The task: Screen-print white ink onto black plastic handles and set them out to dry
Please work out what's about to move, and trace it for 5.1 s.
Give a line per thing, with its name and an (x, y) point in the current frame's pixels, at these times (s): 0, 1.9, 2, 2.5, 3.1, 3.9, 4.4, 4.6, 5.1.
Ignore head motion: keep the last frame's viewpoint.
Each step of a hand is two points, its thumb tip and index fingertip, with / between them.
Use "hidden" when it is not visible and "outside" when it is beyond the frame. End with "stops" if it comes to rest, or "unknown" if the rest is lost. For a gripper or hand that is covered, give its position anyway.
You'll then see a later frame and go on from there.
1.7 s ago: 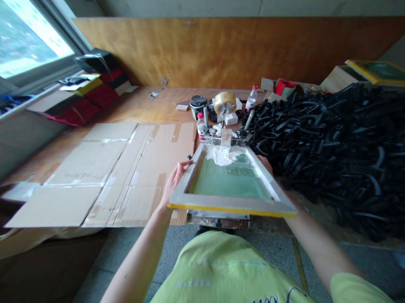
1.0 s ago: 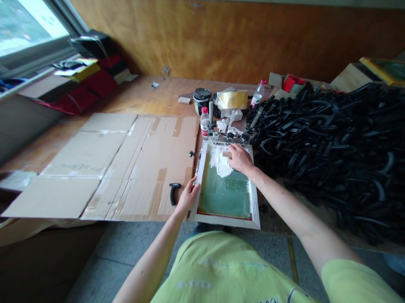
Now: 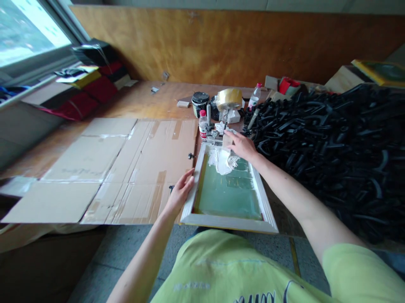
screen printing frame: (227, 186) (227, 186) (226, 186) (224, 184) (229, 183) (245, 148) (245, 148) (249, 145) (225, 186)
small wooden squeegee: (228, 141) (228, 142) (228, 142) (228, 170) (230, 138) (233, 129) (233, 129) (233, 129) (231, 145)
black plastic handle: hidden hidden hidden hidden hidden (166, 195) (164, 201) (161, 205) (161, 205)
black plastic handle: hidden hidden hidden hidden hidden hidden (242, 171) (227, 171) hidden
left hand: (194, 178)/(195, 173) (192, 177)/(197, 175) (197, 185)/(195, 177) (199, 186)/(197, 180) (189, 170)/(195, 169) (172, 198)/(179, 207) unknown
right hand: (230, 144)/(227, 131) (256, 158)/(252, 152) (247, 151)/(247, 140) (229, 173)/(228, 174) (239, 137)/(239, 128) (250, 176)/(244, 173) (242, 174)/(240, 171) (226, 174)/(224, 172) (237, 150)/(236, 142)

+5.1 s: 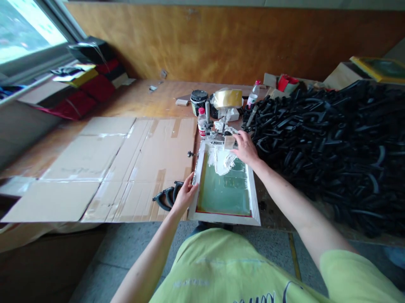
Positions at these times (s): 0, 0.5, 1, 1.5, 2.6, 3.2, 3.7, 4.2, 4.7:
screen printing frame: (225, 183) (224, 182) (225, 183) (248, 140) (248, 140) (229, 177) (224, 183) (224, 183) (238, 159)
small wooden squeegee: (230, 142) (226, 166) (225, 142) (225, 125) (225, 125) (225, 125) (223, 157) (223, 170) (228, 130)
black plastic handle: hidden hidden hidden (227, 168) (155, 203) stops
left hand: (198, 184)/(194, 175) (199, 184)/(197, 178) (195, 178)/(195, 172) (195, 151)/(202, 152) (165, 175)/(167, 181) (187, 164)/(196, 167) (199, 184)/(196, 177) (199, 184)/(196, 177) (178, 144)/(194, 145)
right hand: (236, 148)/(235, 139) (224, 170)/(225, 170) (223, 146)/(221, 133) (235, 169)/(235, 166) (254, 172)/(252, 164) (254, 157)/(250, 155) (223, 160)/(222, 161) (226, 171)/(222, 171) (257, 140)/(256, 140)

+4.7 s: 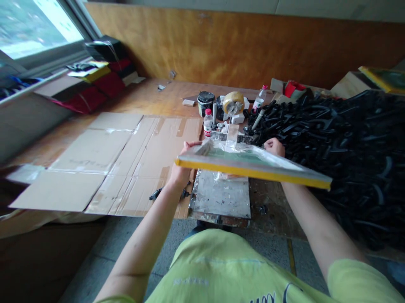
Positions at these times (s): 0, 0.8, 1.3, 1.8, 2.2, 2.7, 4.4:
screen printing frame: (244, 160) (257, 143) (257, 143) (238, 172) (227, 185) (227, 185) (240, 136)
small wooden squeegee: (232, 133) (232, 133) (232, 133) (232, 133) (229, 154) (228, 168) hidden
black plastic handle: hidden (292, 163) (235, 169) hidden hidden hidden (142, 213)
left hand: (186, 142)/(201, 144) (150, 206)/(159, 215) (173, 175)/(175, 183) (190, 154)/(201, 157) (202, 184)/(197, 175) (202, 184)/(197, 176) (142, 212)/(150, 219)
right hand: (261, 144)/(261, 143) (289, 163)/(295, 159) (239, 174)/(234, 170) unknown

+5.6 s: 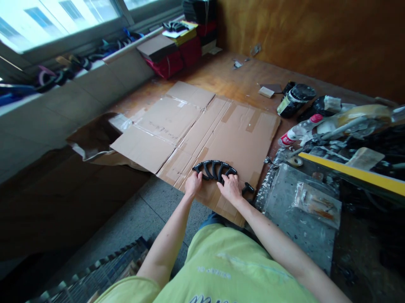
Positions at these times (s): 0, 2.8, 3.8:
screen printing frame: (358, 173) (358, 173) (351, 231)
bunch of black plastic handles: (215, 170) (237, 107) (237, 107)
right hand: (219, 183)/(223, 178) outside unknown

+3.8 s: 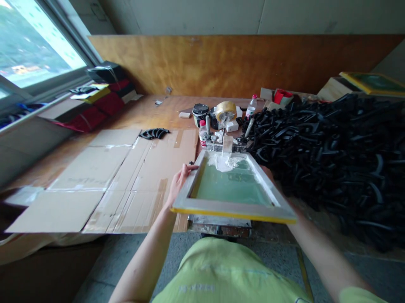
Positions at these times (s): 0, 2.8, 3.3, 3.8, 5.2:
screen printing frame: (229, 183) (236, 151) (226, 191) (224, 192) (236, 152)
small wooden squeegee: (228, 144) (228, 144) (228, 144) (227, 179) (228, 140)
black plastic handle: hidden (229, 174) hidden hidden (171, 196)
left hand: (188, 166)/(198, 168) (185, 155)/(190, 157) (196, 183)/(196, 179) (199, 189)/(197, 183) (176, 199)/(179, 207)

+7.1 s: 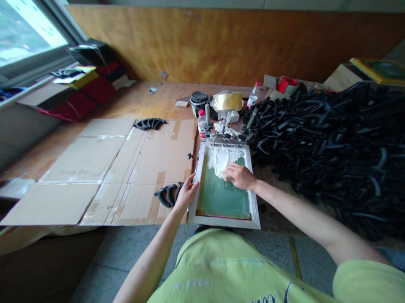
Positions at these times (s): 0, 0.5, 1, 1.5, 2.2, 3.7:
screen printing frame: (225, 185) (247, 151) (230, 146) (230, 146) (229, 179) (248, 144)
small wooden squeegee: (226, 174) (231, 131) stops
black plastic handle: hidden (228, 171) (189, 188) (158, 200) (153, 200) (153, 200)
black plastic handle: hidden hidden hidden (277, 172) hidden (228, 170)
left hand: (199, 182)/(195, 175) (180, 140)/(194, 140) (188, 189)/(194, 194) (166, 194)/(161, 206) (186, 161)/(195, 162) (182, 141)/(194, 140)
right hand: (226, 173)/(223, 172) (253, 151)/(253, 150) (237, 184)/(232, 185) (274, 177)/(273, 173) unknown

